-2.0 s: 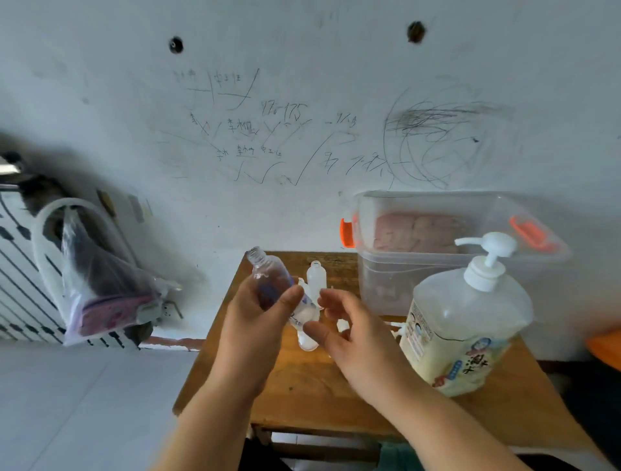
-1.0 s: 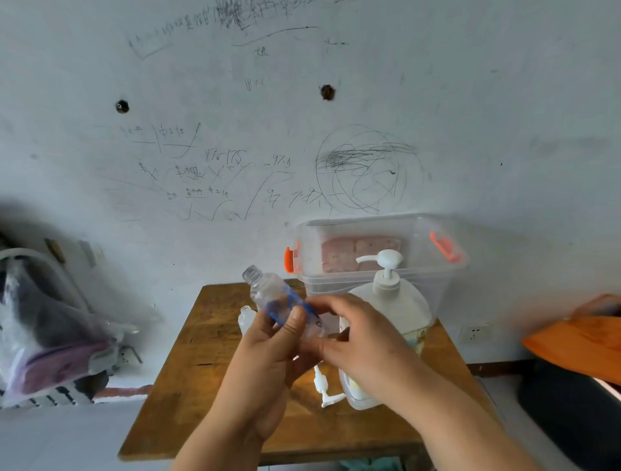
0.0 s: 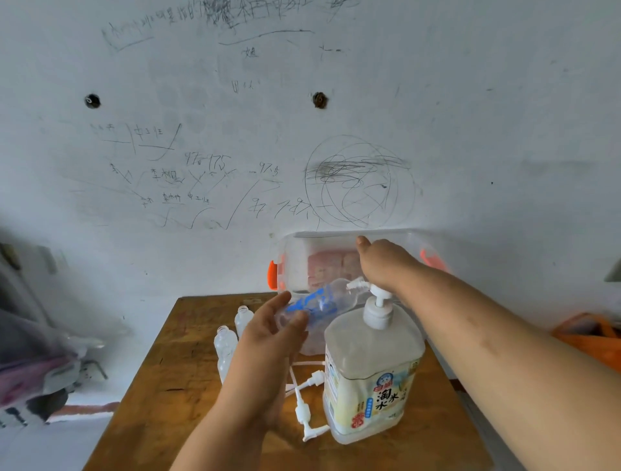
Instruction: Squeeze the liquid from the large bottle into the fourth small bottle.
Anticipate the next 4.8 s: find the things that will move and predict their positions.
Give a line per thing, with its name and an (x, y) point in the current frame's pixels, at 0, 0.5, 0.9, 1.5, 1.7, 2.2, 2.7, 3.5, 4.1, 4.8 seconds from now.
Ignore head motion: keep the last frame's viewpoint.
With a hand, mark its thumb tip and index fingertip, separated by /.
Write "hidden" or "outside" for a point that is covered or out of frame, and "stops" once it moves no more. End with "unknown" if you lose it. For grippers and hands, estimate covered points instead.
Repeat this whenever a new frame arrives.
left hand: (306, 314)/(293, 291) (283, 316)/(293, 315) (285, 311)/(294, 311) (282, 306)/(292, 307) (285, 308)/(293, 310) stops
right hand: (373, 246)/(369, 235) (365, 241)/(371, 250) (374, 253)/(370, 235) (362, 238)/(362, 245) (373, 252)/(365, 248) (369, 240)/(364, 242) (375, 266)/(365, 261) (376, 263)/(369, 253) (366, 246)/(365, 243) (355, 234)/(358, 261)

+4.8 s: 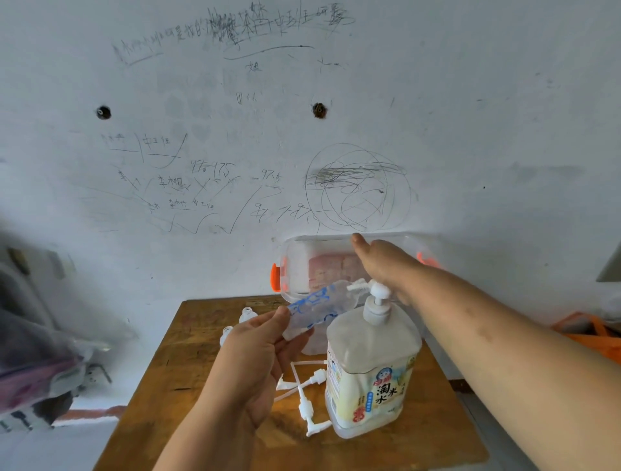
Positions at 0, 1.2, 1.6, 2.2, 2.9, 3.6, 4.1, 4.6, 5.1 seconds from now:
right hand: (354, 236)/(357, 262) (375, 261)/(362, 254) (361, 256)/(355, 271) (372, 268)/(365, 257) (376, 264)/(366, 263) (368, 254)/(356, 268) (368, 261)/(355, 266) (374, 263)/(365, 252) (356, 238)/(368, 252)

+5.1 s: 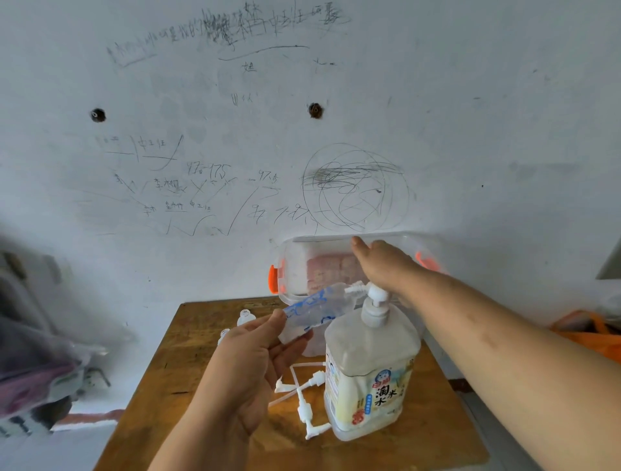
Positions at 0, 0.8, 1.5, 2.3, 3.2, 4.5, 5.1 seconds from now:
right hand: (354, 239)/(366, 253) (361, 257)/(359, 257) (366, 264)/(361, 262) (367, 263)/(362, 264) (371, 266)/(364, 269) (359, 231)/(371, 236) (355, 247)/(368, 248)

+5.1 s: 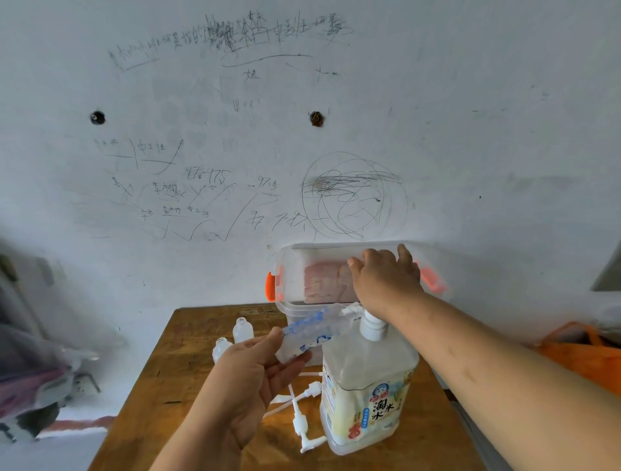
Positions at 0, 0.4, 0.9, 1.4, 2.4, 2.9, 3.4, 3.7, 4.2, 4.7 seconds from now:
left hand: (286, 329)/(297, 337) (283, 319)/(292, 324) (285, 327)/(295, 334) (284, 320)/(294, 326) (286, 327)/(297, 335) (285, 323)/(295, 330) (285, 331)/(296, 338) (286, 325)/(295, 331) (287, 328)/(298, 336) (285, 323)/(293, 327)
right hand: (354, 257)/(367, 258) (355, 251)/(373, 238) (357, 257)/(371, 254) (357, 251)/(372, 243) (357, 262)/(372, 257) (352, 247)/(372, 242) (357, 261)/(371, 259) (350, 246)/(372, 241) (361, 259)/(371, 259) (353, 249)/(366, 254)

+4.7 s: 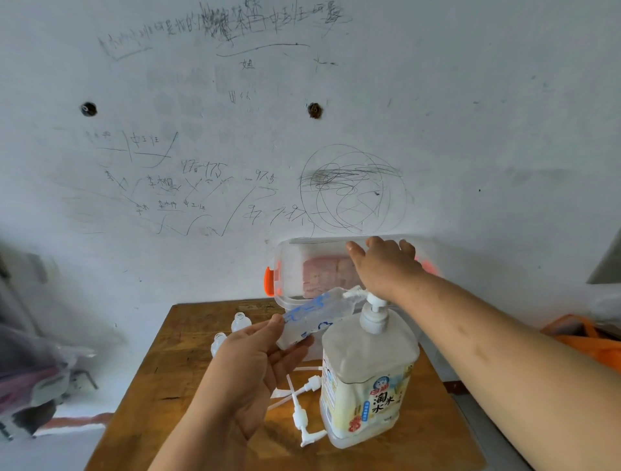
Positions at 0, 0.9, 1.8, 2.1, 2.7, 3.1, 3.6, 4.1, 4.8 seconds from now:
small clear bottle with blue print: (313, 317) (313, 318) (313, 318) (314, 321) (314, 319) (315, 326) (315, 323) (315, 326) (313, 330)
left hand: (285, 317)/(293, 322) (286, 318)/(295, 322) (285, 319)/(295, 324) (288, 321)/(298, 328) (288, 321)/(297, 327) (289, 327)/(298, 333) (291, 329)/(299, 335) (292, 333)/(298, 338) (289, 344)/(303, 346)
right hand: (353, 242)/(366, 248) (351, 240)/(370, 240) (348, 239)/(366, 239) (367, 260)/(362, 245) (353, 245)/(362, 250) (370, 262)/(361, 250) (354, 238)/(365, 254) (361, 246)/(366, 259) (380, 218)/(372, 236)

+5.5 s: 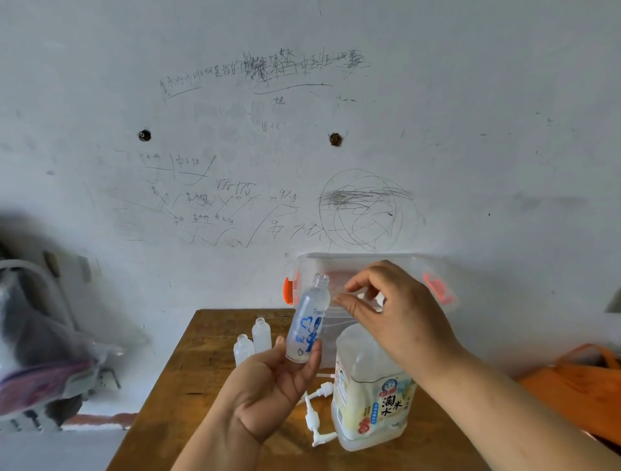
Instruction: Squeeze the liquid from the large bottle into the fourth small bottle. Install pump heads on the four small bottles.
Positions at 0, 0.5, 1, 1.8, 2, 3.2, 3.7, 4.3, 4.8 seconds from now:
small clear bottle with blue print: (308, 320) (297, 347) (272, 388) (254, 418) (247, 421) (250, 419) (251, 421) stops
small white pump head with tube: (312, 420) (312, 420) (312, 420) (312, 420) (312, 420) (267, 344) (258, 342) (243, 389) (244, 392)
left hand: (291, 338)/(314, 337) (287, 379)/(294, 352) (285, 411)/(272, 384) (268, 434)/(249, 405) (262, 434)/(243, 405) (262, 427)/(243, 394) stops
right hand: (335, 300)/(348, 287) (276, 346)/(293, 320) (295, 386)/(305, 358) (341, 394)/(337, 368) (327, 421)/(317, 397) (267, 325)/(266, 321) (257, 320)/(255, 318) (237, 391)/(230, 367) (234, 404)/(245, 383)

